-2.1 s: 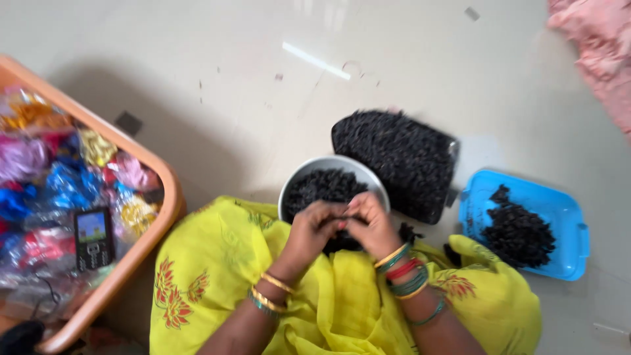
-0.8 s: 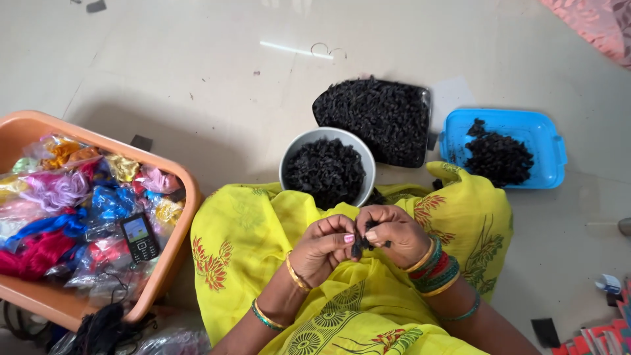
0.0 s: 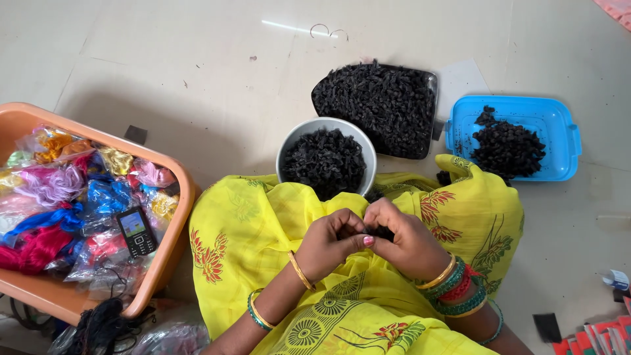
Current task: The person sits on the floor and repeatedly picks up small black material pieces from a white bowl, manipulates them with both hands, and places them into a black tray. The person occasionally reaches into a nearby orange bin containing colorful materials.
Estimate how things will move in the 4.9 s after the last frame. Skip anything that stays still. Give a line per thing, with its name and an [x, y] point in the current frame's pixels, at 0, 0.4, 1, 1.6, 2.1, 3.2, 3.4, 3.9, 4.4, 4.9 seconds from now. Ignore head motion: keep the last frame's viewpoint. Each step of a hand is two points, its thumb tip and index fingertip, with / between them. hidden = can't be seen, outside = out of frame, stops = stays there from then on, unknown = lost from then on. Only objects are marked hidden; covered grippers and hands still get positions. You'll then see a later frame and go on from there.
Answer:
string of small black tufts: [380, 233] [375, 220] [378, 238] [378, 247] [387, 236] [480, 258] [493, 273] [396, 246] [402, 237] [388, 231]
left hand: [368, 237]/[362, 234] [359, 222]/[362, 231] [328, 217]/[335, 218] [365, 235]/[361, 232] [312, 155]/[309, 156] [393, 266]/[397, 250] [386, 259]/[390, 250] [387, 256]/[386, 219] [384, 244]/[383, 224] [389, 238]/[383, 231]
right hand: [366, 239]/[368, 223] [373, 229]/[369, 228] [395, 219]/[390, 218] [377, 232]/[376, 223] [391, 235]/[389, 229] [583, 249]/[602, 253] outside [390, 261]/[388, 218] [389, 239]/[384, 227] [389, 239]/[383, 205]

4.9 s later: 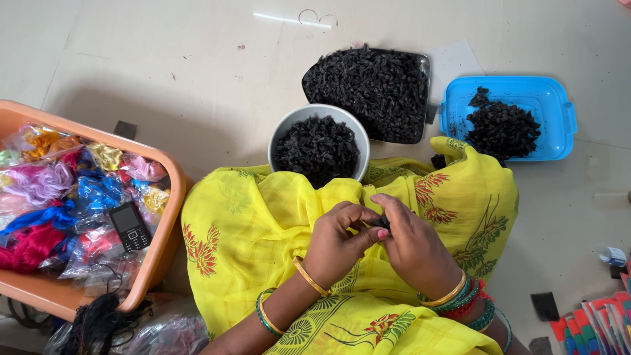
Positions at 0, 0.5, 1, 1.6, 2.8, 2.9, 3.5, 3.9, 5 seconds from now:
string of small black tufts: [382, 224] [395, 248] [396, 246] [396, 229] [383, 237] [387, 246] [385, 231] stops
left hand: [383, 231]/[377, 224] [371, 231]/[370, 215] [371, 233]/[371, 228] [364, 211]/[362, 208] [349, 221]/[351, 223] [307, 198]/[312, 202] [371, 237]/[373, 226] [366, 228]/[364, 228] [370, 238]/[370, 226]
right hand: [383, 232]/[375, 198] [390, 233]/[387, 222] [386, 238]/[382, 238] [385, 231]/[389, 231] [369, 245]/[376, 244] [373, 256]/[378, 255] [381, 231]/[378, 229] [380, 234]/[373, 224] [381, 237]/[377, 225]

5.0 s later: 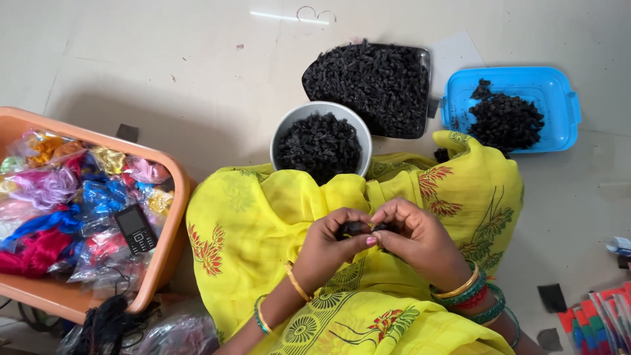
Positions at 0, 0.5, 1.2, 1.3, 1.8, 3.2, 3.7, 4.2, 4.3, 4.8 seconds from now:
string of small black tufts: [381, 229] [381, 231] [392, 236] [407, 246] [375, 227] [418, 225] [380, 217] [395, 232] [396, 232] [405, 233]
left hand: [369, 237]/[369, 224] [362, 235]/[364, 229] [346, 221]/[347, 215] [303, 199]/[307, 195] [363, 237]/[364, 224] [301, 199]/[305, 189] [371, 226]/[365, 219] [362, 224]/[360, 222] [358, 221]/[357, 219] [322, 218]/[324, 214]
right hand: [380, 236]/[376, 223] [379, 239]/[375, 237] [385, 239]/[382, 239] [396, 245]/[394, 245] [383, 233]/[380, 219] [406, 212]/[400, 215] [377, 222]/[374, 222] [380, 238]/[383, 237] [380, 239]/[383, 238] [399, 231]/[391, 227]

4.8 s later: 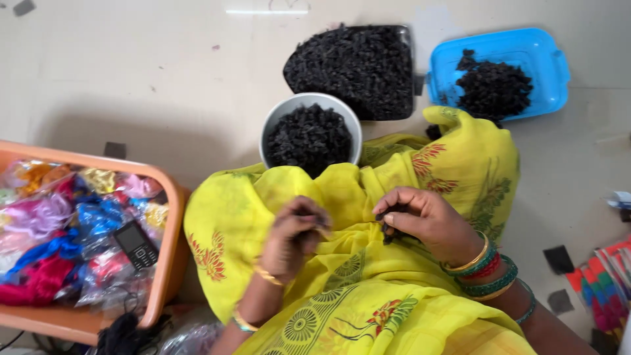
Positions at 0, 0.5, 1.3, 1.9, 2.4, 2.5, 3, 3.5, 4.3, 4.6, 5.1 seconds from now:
string of small black tufts: [392, 221] [371, 224] [374, 225] [404, 234] [382, 219] [383, 217] [374, 221] [373, 221] [366, 228] [362, 221] [354, 224]
left hand: [307, 216]/[309, 212] [356, 234]/[352, 231] [355, 236]/[353, 227] [271, 151]/[266, 151] [342, 185]/[336, 188] [364, 208]/[360, 200] [362, 227]/[356, 223] [351, 218]/[352, 216] [355, 238]/[355, 224] [355, 228]/[353, 224] [347, 226]/[348, 225]
right hand: [386, 220]/[378, 217] [363, 233]/[361, 219] [368, 231]/[362, 216] [397, 223]/[400, 220] [383, 215]/[376, 208] [376, 218]/[372, 208] [361, 227]/[368, 210] [365, 230]/[361, 234] [362, 236]/[367, 242] [363, 225]/[370, 236] [358, 235]/[368, 241]

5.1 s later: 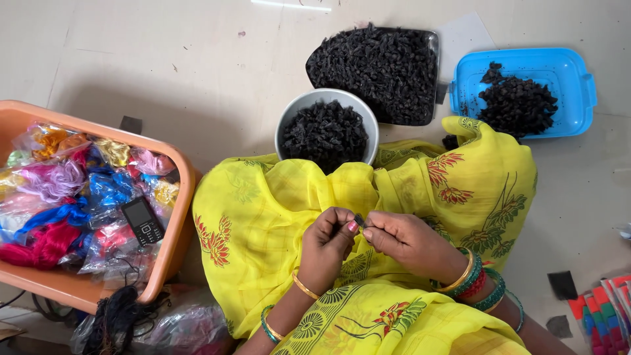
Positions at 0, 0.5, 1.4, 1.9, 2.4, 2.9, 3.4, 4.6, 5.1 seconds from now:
string of small black tufts: [362, 223] [416, 228] [401, 237] [417, 217] [423, 225] [418, 223] [419, 239] [404, 216] [390, 244]
left hand: [354, 224]/[355, 223] [235, 167]/[237, 166] [394, 255]/[400, 233] [383, 227]/[385, 221] [382, 234]/[383, 231] [383, 239]/[382, 230] [325, 197]/[324, 184] [370, 220]/[368, 215] [328, 196]/[331, 199]
right hand: [366, 235]/[374, 241] [412, 235]/[410, 244] [396, 242]/[406, 230] [392, 234]/[391, 222] [394, 242]/[398, 233] [390, 241]/[396, 234] [390, 268]/[393, 260] [382, 220]/[388, 215] [370, 261]/[372, 256]

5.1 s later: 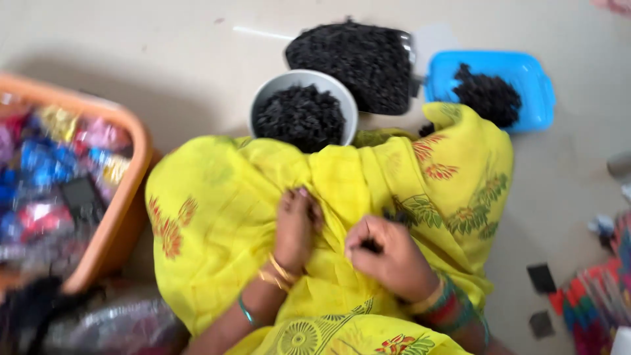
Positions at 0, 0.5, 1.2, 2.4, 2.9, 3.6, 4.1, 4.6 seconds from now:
string of small black tufts: [375, 242] [362, 218] [365, 222] [368, 249] [356, 229] [368, 239] [366, 264] [367, 221]
left hand: [312, 193]/[315, 197] [345, 215]/[348, 208] [350, 213]/[351, 209] [320, 194]/[324, 191] [344, 209]/[340, 204] [342, 215]/[344, 218] [325, 215]/[334, 217] [362, 227]/[361, 211]
right hand: [353, 259]/[356, 253] [356, 221]/[352, 210] [358, 218]/[356, 209] [362, 237]/[359, 233] [352, 211]/[347, 207] [357, 224]/[355, 223] [355, 256]/[350, 251] [365, 227]/[360, 214]

